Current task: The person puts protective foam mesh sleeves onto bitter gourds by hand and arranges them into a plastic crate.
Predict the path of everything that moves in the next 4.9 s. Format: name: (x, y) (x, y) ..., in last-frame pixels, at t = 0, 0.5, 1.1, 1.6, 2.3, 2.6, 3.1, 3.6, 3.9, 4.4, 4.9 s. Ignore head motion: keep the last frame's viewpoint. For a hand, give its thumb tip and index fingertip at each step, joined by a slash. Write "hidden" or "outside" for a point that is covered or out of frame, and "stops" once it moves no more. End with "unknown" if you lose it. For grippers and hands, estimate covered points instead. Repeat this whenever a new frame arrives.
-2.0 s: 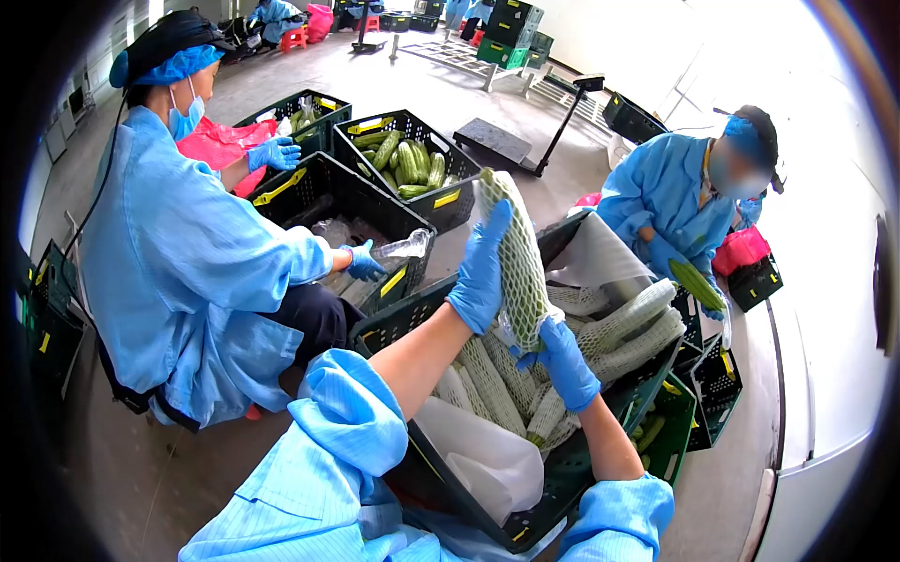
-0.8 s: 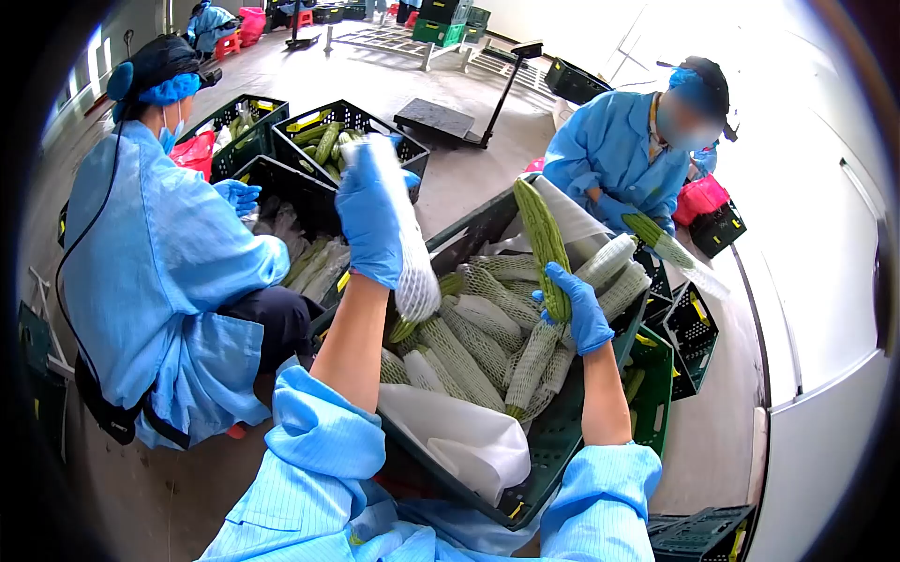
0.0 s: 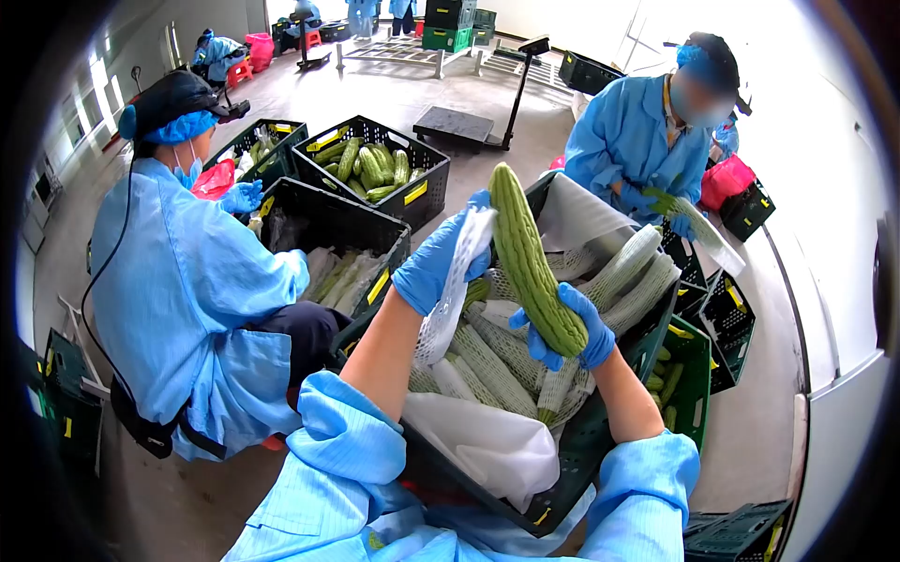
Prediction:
green bitter gourd: (529, 264) (511, 272) (512, 240) (513, 242) (510, 247) (506, 246) (504, 258) (520, 251) (512, 246) (541, 225) (599, 176)
white foam mesh sleeve: (453, 285) (457, 292) (472, 287) (471, 284) (464, 282) (471, 270) (468, 270) (479, 273) (474, 265) (460, 277) (451, 270)
left hand: (475, 207)/(492, 201) (489, 206)/(496, 216) (486, 208)/(498, 211) (459, 197)/(478, 197) (482, 204)/(481, 208) (488, 210)/(485, 201) (482, 223)/(485, 190) (495, 205)/(495, 195) (484, 204)/(486, 185) (423, 185)/(445, 175) (396, 185)/(423, 172)
right hand: (564, 286)/(516, 310) (534, 289)/(503, 297) (524, 291)/(550, 249) (536, 287)/(559, 248) (537, 292)/(556, 249) (532, 292)/(552, 243) (523, 321)/(514, 293) (526, 301)/(525, 285) (524, 296)/(520, 274) (539, 287)/(546, 259) (550, 264)/(582, 220)

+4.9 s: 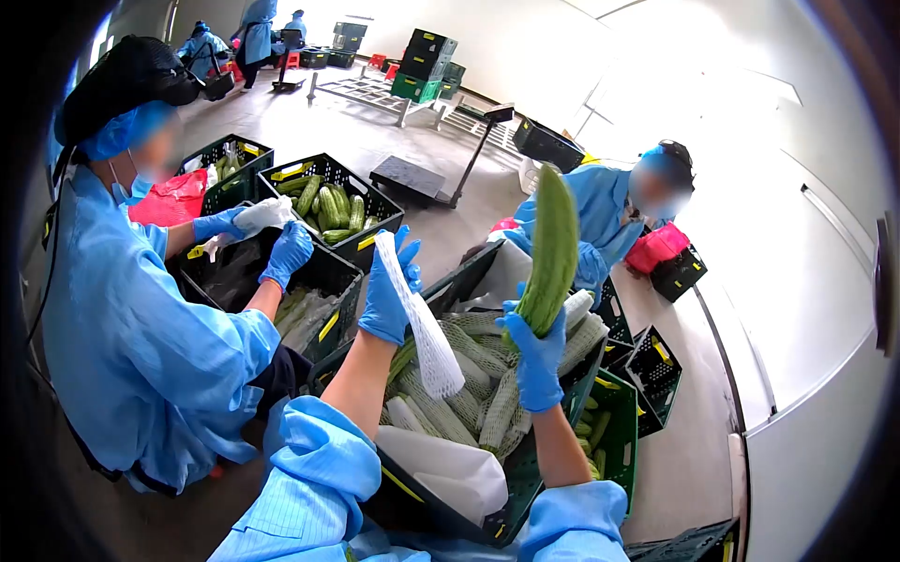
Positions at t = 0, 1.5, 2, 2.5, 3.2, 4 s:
green bitter gourd: (553, 253) (495, 318) (508, 310) (541, 309) (507, 307) (454, 314)
white foam mesh sleeve: (419, 318) (418, 319) (430, 310) (477, 292) (465, 296) (378, 249)
left hand: (382, 239)/(403, 230) (370, 252)/(387, 240) (378, 243)/(409, 248) (412, 244)/(453, 256) (469, 287)/(480, 290) (366, 239)/(383, 229)
right hand: (508, 317)/(535, 285) (480, 362)/(451, 339) (492, 348)/(464, 328) (531, 327)/(508, 317) (486, 347)/(483, 317) (464, 357)/(476, 335)

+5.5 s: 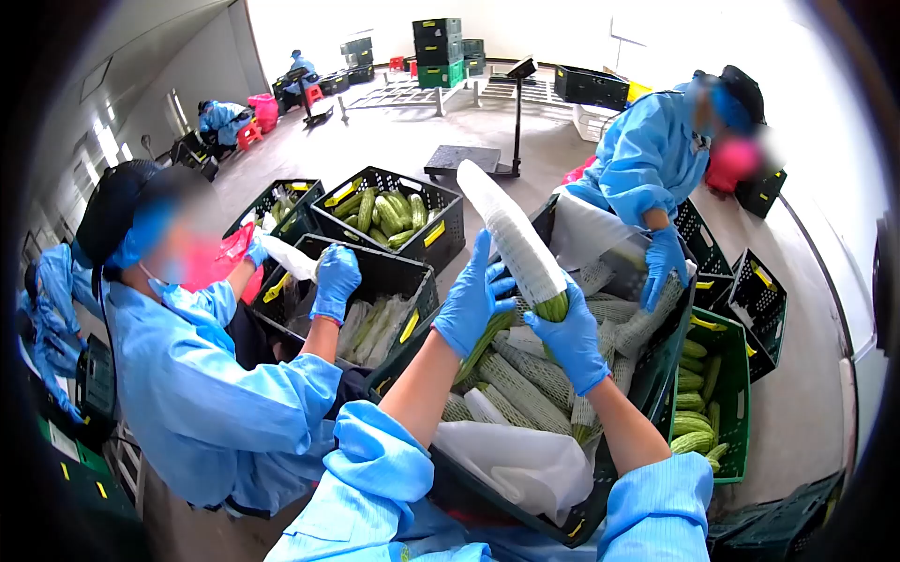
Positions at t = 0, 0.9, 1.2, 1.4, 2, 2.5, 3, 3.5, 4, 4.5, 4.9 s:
green bitter gourd: (523, 253) (491, 271) (494, 277) (476, 268) (503, 268) (504, 245) (581, 242) (608, 267) (643, 295) (641, 295) (646, 290)
white foam mesh sleeve: (512, 233) (481, 261) (482, 269) (467, 262) (502, 267) (503, 243) (584, 241) (610, 266) (643, 295) (641, 295) (646, 290)
left hand: (483, 236)/(509, 249) (488, 252)/(512, 260) (486, 254)/(506, 257) (478, 249)/(492, 252) (520, 272)/(530, 271) (538, 286)/(517, 260) (546, 304)/(538, 254) (573, 335)/(574, 272) (541, 307)/(533, 258) (544, 385)/(551, 366) (546, 396)/(556, 373)
right hand: (527, 316)/(560, 270) (513, 324)/(543, 288) (523, 314)/(551, 271) (525, 315)/(534, 294) (534, 316)/(542, 300) (540, 315)/(539, 301) (565, 293)/(569, 262) (583, 287)/(580, 272) (630, 287)/(625, 285) stops

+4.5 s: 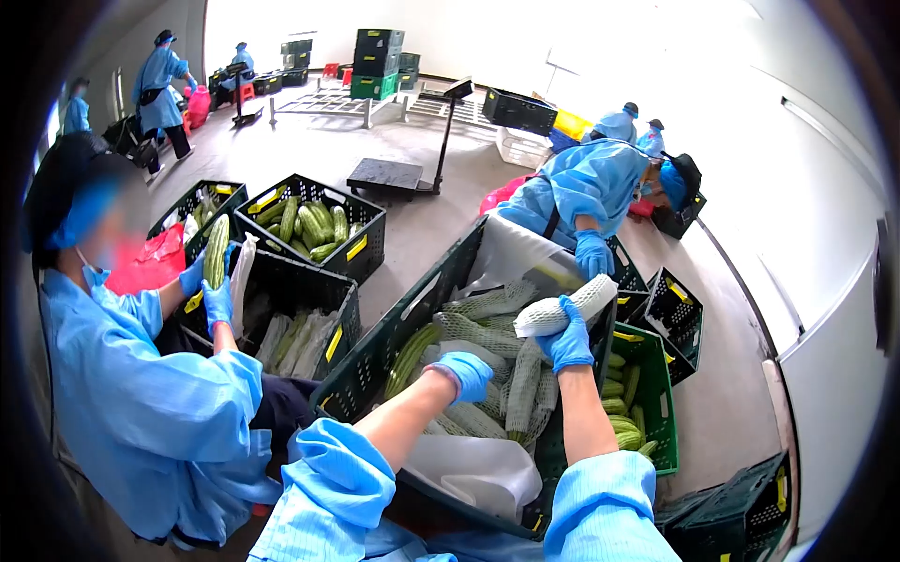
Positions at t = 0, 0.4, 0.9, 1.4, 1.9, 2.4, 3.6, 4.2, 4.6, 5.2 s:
green bitter gourd: (568, 309) (573, 304) (575, 303) (570, 303) (569, 301) (567, 296) (632, 245) hidden hidden hidden
white foam mesh sleeve: (568, 309) (573, 304) (575, 303) (570, 303) (569, 301) (567, 296) (635, 245) hidden hidden hidden
left hand: (482, 395)/(485, 377) (486, 405)/(492, 383) (495, 417)/(502, 397) (500, 426)/(506, 404) (496, 428)/(502, 407) (499, 425)/(510, 401) (446, 353)/(446, 346) (405, 354)/(405, 348) (351, 340)/(354, 331) (308, 319)/(316, 300)
right hand: (563, 298)/(552, 297) (557, 298)/(553, 295) (562, 295)/(558, 296) (557, 295)/(551, 296) (559, 294)/(552, 294) (560, 292)/(556, 289) (515, 357)/(520, 351) (432, 374)/(416, 338) (436, 356)/(416, 328) (441, 353)/(426, 326)

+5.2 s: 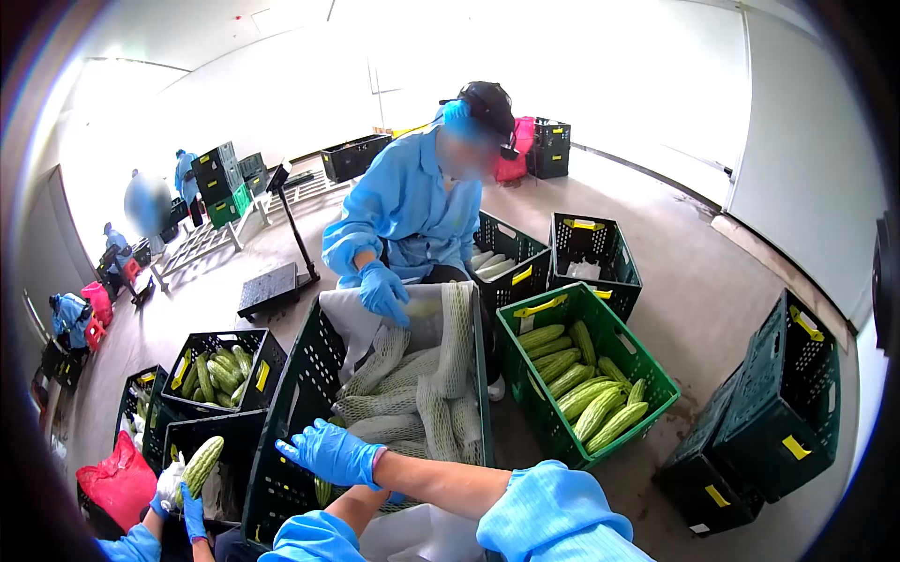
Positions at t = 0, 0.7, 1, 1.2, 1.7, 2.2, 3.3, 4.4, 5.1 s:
pale green bitter gourd: (200, 468) (200, 468) (200, 468) (200, 468) (200, 468) outside (331, 440) (592, 390) (579, 392)
green bitter gourd with thin stem: hidden hidden (397, 478) (354, 441) (283, 427) (230, 436) (247, 436) (238, 440) (239, 442)
white foam mesh sleeve: hidden hidden (397, 478) (354, 441) (280, 422) (221, 430) (239, 434) stops
left hand: (215, 473)/(215, 455) (395, 488)/(412, 476) (370, 469)/(378, 445) (237, 488)/(257, 472) (269, 422)/(284, 414) (191, 419)/(209, 410) (203, 425)/(216, 411) (219, 410)/(239, 400) (222, 411)/(239, 398)
right hand: (309, 458)/(283, 441) (314, 433)/(311, 429) (321, 404)/(310, 394) (328, 355)/(324, 339) (306, 439)/(324, 460) (301, 559)/(312, 544) (350, 350)/(313, 379) (590, 401)/(574, 388) (587, 401)/(581, 385)

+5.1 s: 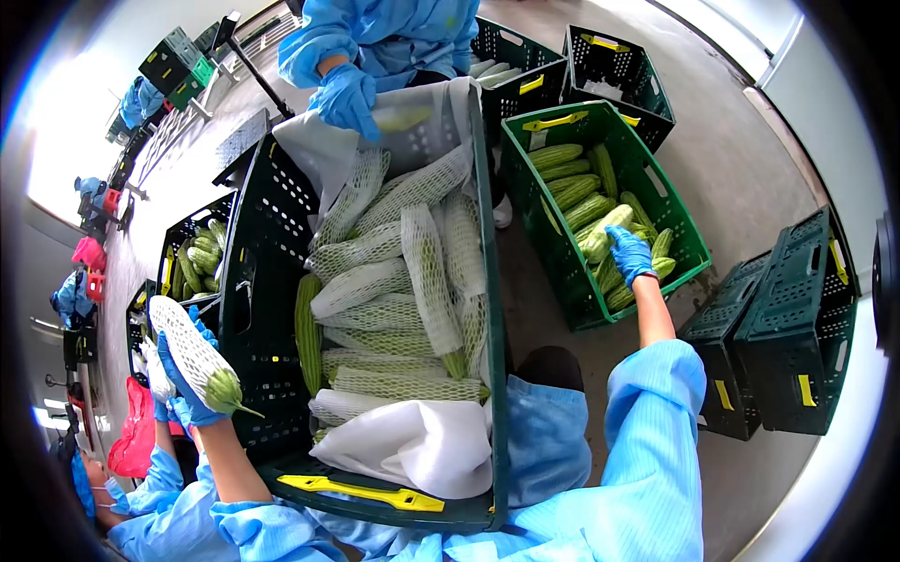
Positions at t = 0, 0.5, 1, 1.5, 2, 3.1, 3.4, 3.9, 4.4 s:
green bitter gourd with thin stem: (198, 358) (203, 349) (193, 347) (184, 317) (166, 364) (196, 364) (197, 360) (223, 234) (170, 252)
white foam mesh sleeve: (190, 348) (194, 342) (185, 343) (182, 316) (162, 362) (193, 364) (181, 357) (192, 354) (220, 401)
left hand: (166, 335)/(183, 307) (162, 334)/(174, 312) (160, 336)/(174, 319) (160, 341)/(159, 312) (144, 379)/(144, 320) (136, 363)/(141, 329) (138, 382)/(133, 359) (139, 399)/(142, 376) (151, 334)/(161, 292)
right hand: (613, 246)/(606, 226) (606, 249)/(603, 232) (240, 262)/(235, 225) (273, 367)/(267, 326) (233, 415)/(235, 387) (270, 414)/(240, 354) (283, 378)/(255, 323) (294, 276)/(274, 229) (229, 323)/(228, 293)

